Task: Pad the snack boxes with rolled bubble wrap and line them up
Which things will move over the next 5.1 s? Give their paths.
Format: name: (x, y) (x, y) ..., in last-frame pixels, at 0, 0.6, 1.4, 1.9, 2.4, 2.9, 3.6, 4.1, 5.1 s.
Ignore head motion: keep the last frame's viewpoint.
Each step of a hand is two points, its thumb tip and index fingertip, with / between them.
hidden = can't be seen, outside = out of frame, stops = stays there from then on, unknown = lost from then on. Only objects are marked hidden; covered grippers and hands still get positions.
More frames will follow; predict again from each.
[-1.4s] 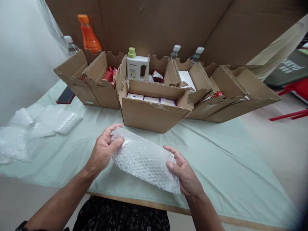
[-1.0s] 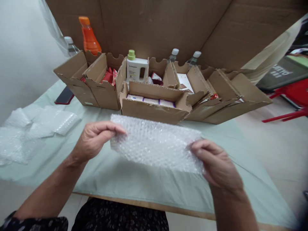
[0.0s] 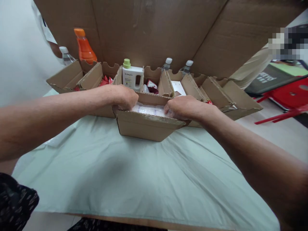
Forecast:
folded bubble wrap sheet: (149, 110) (149, 111) (147, 112) (181, 84) (135, 101) (112, 121) (115, 118) (129, 91) (130, 81)
cardboard box of white and purple cartons: (148, 121) (148, 121) (149, 126) (194, 127) (137, 130) (108, 137) (113, 132) (129, 101) (129, 86)
cardboard box of red snack bags: (100, 78) (100, 78) (100, 78) (100, 78) (100, 78) (100, 78) (100, 78) (100, 78) (94, 90)
left hand: (133, 103)/(133, 101) (135, 113)/(132, 112) (129, 124)/(124, 111) (136, 127)/(122, 93) unknown
right hand: (166, 116)/(168, 116) (165, 116)/(159, 114) (163, 131)/(168, 117) (222, 128)/(217, 99) (182, 135)/(176, 107) (139, 105)/(136, 98) (133, 112)/(135, 99) (146, 122)/(142, 119) (105, 96)/(101, 92)

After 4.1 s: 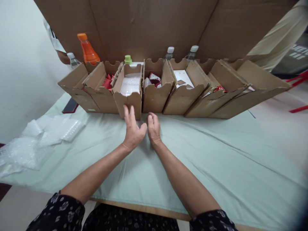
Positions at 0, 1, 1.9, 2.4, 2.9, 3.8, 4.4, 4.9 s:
folded bubble wrap sheet: (130, 85) (132, 76) stops
cardboard box of white and purple cartons: (129, 93) (130, 77) stops
cardboard box of red snack bags: (103, 89) (103, 88) (142, 140) (157, 111) (160, 109) (150, 112) stops
bubble wrap sheet for rolling: (71, 130) (71, 130) (71, 130) (71, 130) (70, 129) (146, 155) (154, 155) (156, 156)
left hand: (143, 123)/(133, 104) (117, 132)/(118, 126) (99, 140)/(107, 133) (129, 129)/(125, 118) (82, 142)/(81, 135) (115, 152)/(114, 146) (119, 147)/(118, 150) (117, 149)/(116, 147)
right hand: (149, 115)/(147, 112) (108, 92)/(105, 89) (168, 170)/(168, 151) (166, 140)/(166, 135) (166, 140)/(167, 137) (162, 149)/(159, 142) (183, 153)/(184, 157) (188, 145)/(190, 147)

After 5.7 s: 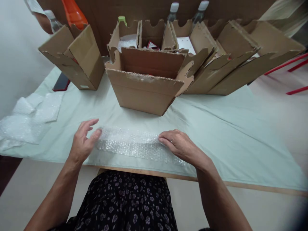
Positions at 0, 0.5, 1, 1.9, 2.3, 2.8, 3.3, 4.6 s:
bubble wrap sheet for rolling: (141, 144) (143, 136) (138, 137) (145, 135) (145, 135) (144, 135) (144, 135) (150, 141)
left hand: (103, 130)/(102, 121) (113, 122)/(112, 121) (114, 121)/(109, 111) (127, 106)/(121, 88) (134, 128)/(135, 112) (121, 130)/(117, 117) (122, 132)/(119, 119) (112, 133)/(111, 133)
right hand: (160, 138)/(160, 145) (175, 121)/(172, 123) (156, 136)/(154, 132) (167, 98)/(165, 97) (164, 121)/(161, 112) (174, 133)/(180, 121) (172, 138)/(173, 126) (192, 139)/(192, 136)

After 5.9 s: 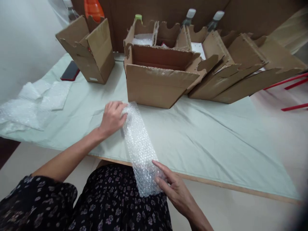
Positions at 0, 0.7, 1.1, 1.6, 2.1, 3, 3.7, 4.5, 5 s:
bubble wrap sheet for rolling: (141, 149) (129, 127) (128, 126) (130, 126) (129, 133) (131, 134) (131, 135) (161, 138) (217, 54)
left hand: (127, 116)/(129, 110) (128, 151)/(129, 135) (126, 150)/(131, 149) (125, 146)/(129, 146) (124, 154)/(127, 152) (123, 142)/(125, 139) (129, 139)/(132, 132) (147, 95)/(148, 69) (138, 85)/(147, 86)
right hand: (155, 176)/(150, 161) (142, 128)/(137, 127) (133, 131)/(133, 124) (143, 146)/(135, 140) (137, 149)/(134, 149) (137, 144)/(135, 140) (136, 139)/(135, 137) (168, 132)/(167, 134) (227, 48)/(231, 40)

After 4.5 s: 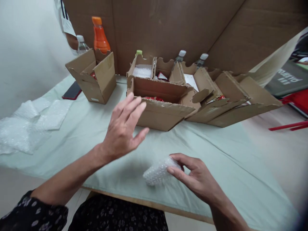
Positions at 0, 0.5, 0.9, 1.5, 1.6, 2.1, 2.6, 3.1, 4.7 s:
cardboard box of red snack bags: (160, 105) (158, 106) (156, 106) (156, 105) (154, 104) (157, 107) (136, 126) (161, 139) (113, 124)
bubble wrap sheet for rolling: (160, 171) (208, 96) (174, 103) (169, 108) (172, 108) (172, 108) (162, 128) (180, 145) (128, 138)
left hand: (146, 126)/(149, 105) (138, 114)/(146, 115) (138, 113)/(147, 114) (139, 114)/(147, 113) (138, 111)/(145, 103) (144, 115)/(138, 104) (117, 143)/(113, 133) (130, 163)/(130, 147) (97, 144)/(100, 131)
right hand: (167, 166)/(167, 166) (216, 95)/(218, 87) (178, 101)/(182, 101) (165, 104)/(171, 105) (174, 99)/(180, 102) (170, 120)/(171, 115) (160, 149)/(162, 145) (179, 176)/(179, 175) (133, 151)/(135, 137)

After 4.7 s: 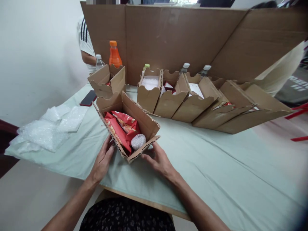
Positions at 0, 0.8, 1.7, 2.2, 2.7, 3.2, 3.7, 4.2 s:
cardboard box of red snack bags: (126, 127) (128, 111) (126, 92) (128, 90) stops
bubble wrap sheet for rolling: (138, 142) (132, 120) hidden hidden hidden hidden hidden hidden
cardboard box of assorted snack packets: (108, 81) (108, 81) (108, 81) (108, 81) (108, 81) (103, 101) (114, 127) (127, 137)
left hand: (113, 145)/(113, 134) (115, 119)/(122, 120) (118, 110)/(117, 114) (121, 107)/(120, 111) (101, 93)/(97, 79) (105, 107)/(105, 110) (169, 136)/(168, 132) unknown
right hand: (143, 153)/(144, 141) (134, 135)/(135, 127) (138, 129)/(134, 127) (137, 129)/(134, 128) (137, 130)/(134, 128) (138, 127)/(135, 126) (155, 148)/(154, 143) (143, 167)/(150, 147)

